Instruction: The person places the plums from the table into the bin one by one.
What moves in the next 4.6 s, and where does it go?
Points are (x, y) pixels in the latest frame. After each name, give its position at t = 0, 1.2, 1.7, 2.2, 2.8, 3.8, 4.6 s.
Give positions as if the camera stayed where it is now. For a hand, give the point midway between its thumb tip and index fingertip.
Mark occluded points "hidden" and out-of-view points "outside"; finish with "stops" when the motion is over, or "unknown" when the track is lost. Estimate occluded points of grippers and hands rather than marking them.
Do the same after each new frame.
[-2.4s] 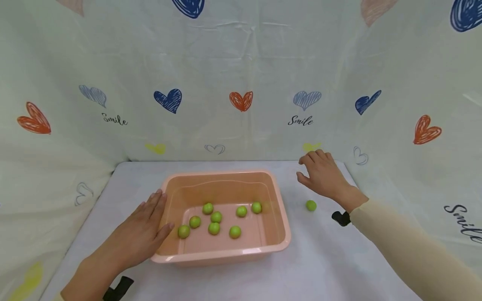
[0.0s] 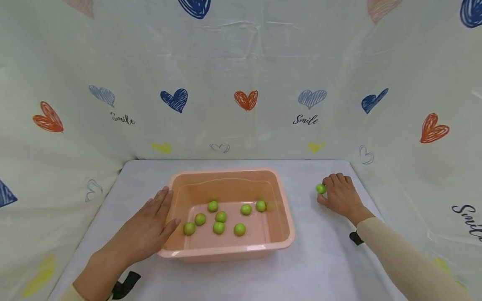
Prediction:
green plum: (321, 189) (252, 149) (217, 176) (219, 187) (220, 186) (247, 213) (247, 213)
right hand: (324, 191) (254, 149) (219, 173) (221, 184) (224, 184) (226, 179) (275, 178)

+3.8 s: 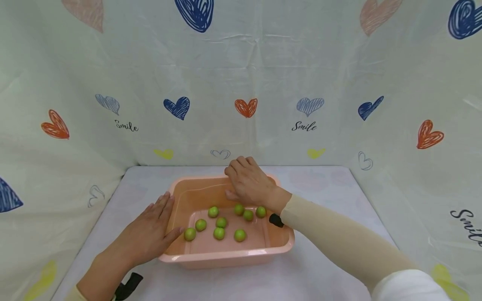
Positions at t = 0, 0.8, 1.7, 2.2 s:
pink plastic bin: (227, 221) (227, 221) (243, 215) (245, 213)
right hand: (227, 183) (274, 182) (292, 196) (293, 195)

